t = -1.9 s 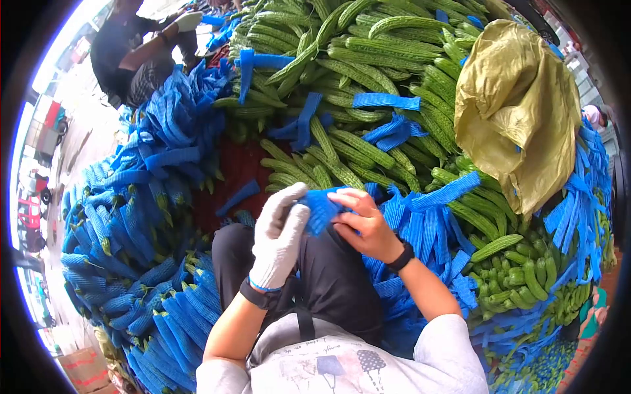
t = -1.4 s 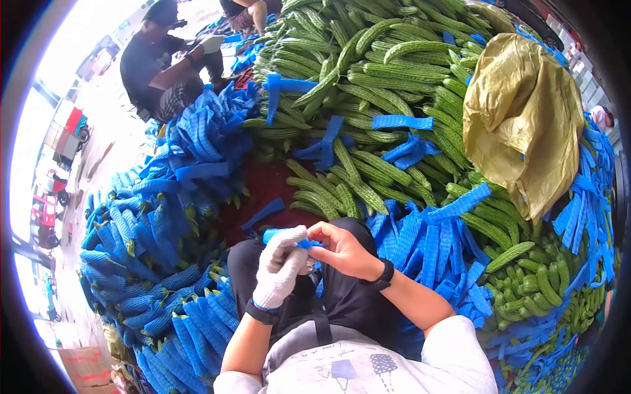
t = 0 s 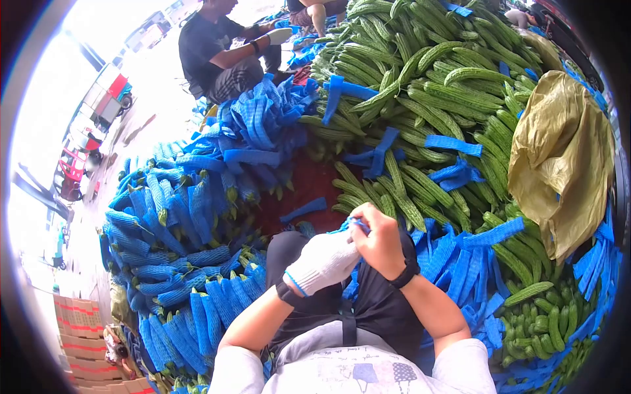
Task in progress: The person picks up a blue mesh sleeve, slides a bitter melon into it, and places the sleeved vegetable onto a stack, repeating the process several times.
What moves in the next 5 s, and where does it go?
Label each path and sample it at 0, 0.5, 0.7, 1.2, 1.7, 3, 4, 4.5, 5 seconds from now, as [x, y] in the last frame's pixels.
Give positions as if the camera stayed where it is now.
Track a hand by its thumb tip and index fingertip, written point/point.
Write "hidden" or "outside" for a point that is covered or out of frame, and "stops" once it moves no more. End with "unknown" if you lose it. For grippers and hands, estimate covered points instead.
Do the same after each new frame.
blue mesh sleeve: [353, 228] [324, 217] [314, 211] [337, 210] [341, 207] [329, 289] [345, 244] [236, 282] [154, 368]
green bitter melon: hidden hidden hidden hidden [438, 193] [393, 216] [343, 245] [228, 281] [151, 366]
left hand: [356, 257]/[355, 250] [336, 240]/[338, 234] [324, 224]/[329, 215] [350, 188]/[356, 181] [360, 197]/[363, 197] [355, 261]/[354, 242] [313, 265]/[322, 250] [270, 289]/[227, 263] [170, 373]/[158, 374]
right hand: [354, 224]/[355, 217] [337, 250]/[334, 232] [344, 247]/[340, 243] [414, 212]/[414, 205] [440, 203]/[444, 188] [335, 258]/[339, 249] [381, 240]/[368, 207] [285, 285]/[255, 257] outside

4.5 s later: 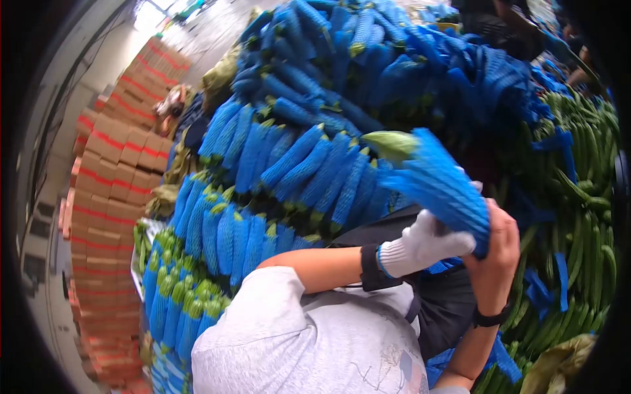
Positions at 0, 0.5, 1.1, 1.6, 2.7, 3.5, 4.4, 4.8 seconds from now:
blue mesh sleeve: [441, 192] [204, 152] [180, 195] hidden hidden hidden hidden hidden
green bitter melon: [434, 182] [204, 148] [180, 194] hidden hidden hidden hidden hidden
blue mesh sleeve: hidden hidden hidden hidden [476, 325] [519, 339] outside [474, 384]
left hand: [469, 239]/[458, 171] [216, 171]/[200, 160] [180, 212]/[167, 196] [189, 199]/[176, 200] [549, 287]/[556, 282] [520, 255]/[524, 257] [514, 252]/[518, 252] [515, 249]/[519, 250]
right hand: [465, 243]/[491, 203] [427, 374]/[408, 360] [300, 331]/[269, 360] [584, 295]/[585, 291] [467, 317]/[473, 333] [512, 347]/[524, 342] outside outside

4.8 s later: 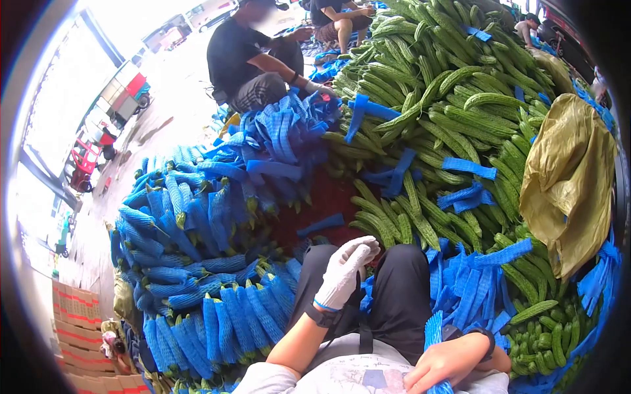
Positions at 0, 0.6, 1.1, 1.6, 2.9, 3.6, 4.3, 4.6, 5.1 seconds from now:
blue mesh sleeve: [435, 350] [467, 330] [460, 332] [461, 343] [455, 263] [381, 257] [374, 263] [387, 266] [400, 266]
left hand: [364, 248]/[372, 241] [357, 261]/[368, 255] [342, 260]/[355, 254] [343, 259]/[357, 252] [388, 278]/[390, 256] [384, 277]/[379, 248] [370, 279]/[375, 253] [388, 291]/[398, 267] [409, 327]/[427, 318]
right hand: outside [443, 330]/[443, 325] [439, 332]/[437, 327] [440, 348]/[433, 344] [393, 286]/[402, 263] [380, 282]/[385, 267] [377, 286]/[380, 271] [397, 269]/[393, 259] [396, 252]/[403, 247]

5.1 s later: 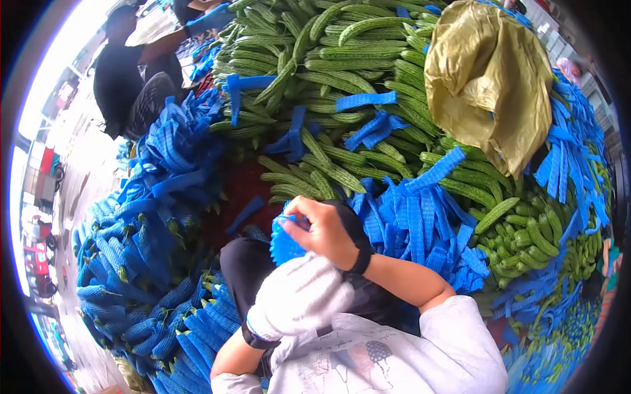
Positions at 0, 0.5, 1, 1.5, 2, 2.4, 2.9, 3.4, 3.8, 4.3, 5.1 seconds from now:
blue mesh sleeve: [288, 239] [332, 191] [262, 202] [265, 209] [259, 225] [255, 270] [237, 293] [238, 228] [226, 233] [193, 292] outside
green bitter melon: [343, 177] [343, 177] [343, 177] [337, 172] [320, 165] [273, 133] [218, 181] [233, 227] [223, 225] [181, 310] outside
left hand: [330, 299]/[341, 285] [294, 240]/[291, 225] [262, 197]/[272, 184] [253, 184]/[261, 167] [269, 197]/[252, 180] [271, 239]/[261, 203] [242, 252]/[241, 239] [249, 292]/[225, 273] [220, 296]/[207, 275] [157, 351]/[162, 309] outside
right hand: [282, 224]/[288, 216] [277, 235]/[273, 225] [288, 247]/[281, 233] [348, 188]/[353, 173] [327, 172]/[331, 179] [270, 200]/[265, 162] [241, 271]/[247, 249] [266, 151]/[274, 152] [267, 202]/[270, 186] [238, 238]/[202, 223] [293, 180]/[282, 173]

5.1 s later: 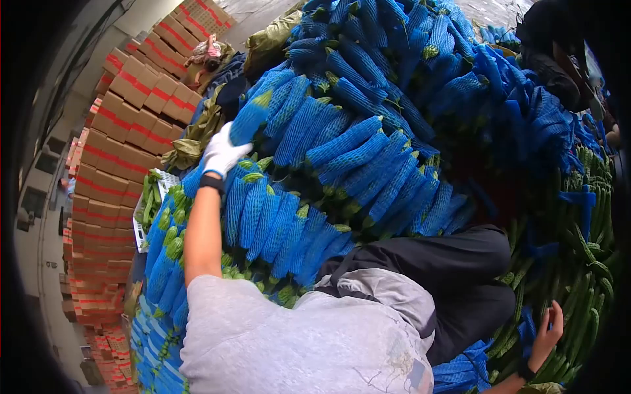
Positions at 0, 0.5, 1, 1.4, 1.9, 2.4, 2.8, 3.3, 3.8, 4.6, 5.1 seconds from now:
blue mesh sleeve: [248, 122] [212, 157] hidden hidden hidden hidden hidden hidden hidden hidden hidden
green bitter melon: [250, 118] [214, 156] hidden hidden hidden hidden hidden hidden hidden hidden hidden
blue mesh sleeve: hidden hidden hidden [486, 321] [529, 324] [560, 296] [562, 286] [538, 309] [552, 326] [547, 285] [548, 275]
left hand: [250, 147]/[236, 124] [208, 183]/[205, 166] [387, 105]/[386, 90] [552, 278]/[555, 275] [546, 290]/[546, 286] [549, 303]/[562, 296] [546, 313]/[559, 297] [544, 288]/[543, 291] [529, 307]/[535, 309] [561, 271]/[554, 285] [551, 282]/[555, 271]
right hand: [549, 312]/[555, 302] [543, 330]/[546, 324] [503, 353]/[505, 352] [479, 319]/[480, 319] [524, 325]/[540, 324] [545, 312]/[552, 308] [547, 315]/[545, 309] [542, 322]/[543, 321] [557, 306]/[556, 308] [531, 310]/[529, 306] [514, 273]/[518, 280]

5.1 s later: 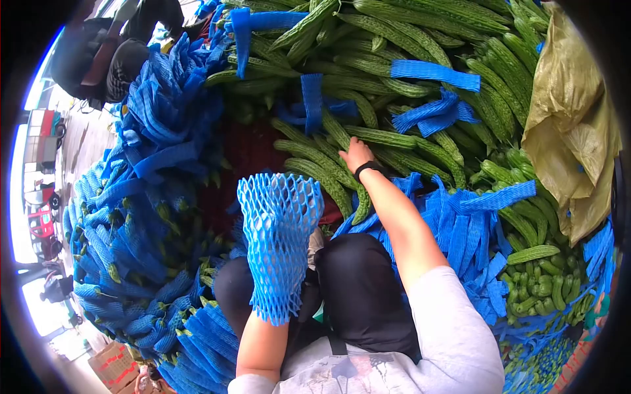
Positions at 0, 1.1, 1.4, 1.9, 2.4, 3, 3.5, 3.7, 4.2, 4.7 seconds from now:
blue mesh sleeve: [279, 241] [302, 374] [290, 364] [295, 320] [270, 390] outside [266, 389] [288, 368] hidden hidden
green bitter melon: [338, 133] [336, 245] [322, 241] [297, 315] [269, 386] [174, 387] [262, 391] [284, 369] hidden hidden
blue mesh sleeve: hidden hidden hidden hidden hidden hidden hidden hidden [398, 204] [373, 202]
left hand: [300, 220]/[286, 191] [345, 338]/[335, 311] [309, 323]/[297, 297] [294, 365]/[277, 347] outside/[259, 393] outside outside [297, 381]/[292, 381] [188, 350]/[186, 340] [287, 228]/[294, 216]
right hand: [341, 153]/[354, 141] outside/[345, 358] [287, 358]/[288, 356] [345, 319]/[410, 252] [295, 366]/[248, 380] outside [411, 242]/[398, 214] [424, 224]/[417, 204] [376, 229]/[371, 218] [397, 223]/[400, 217]

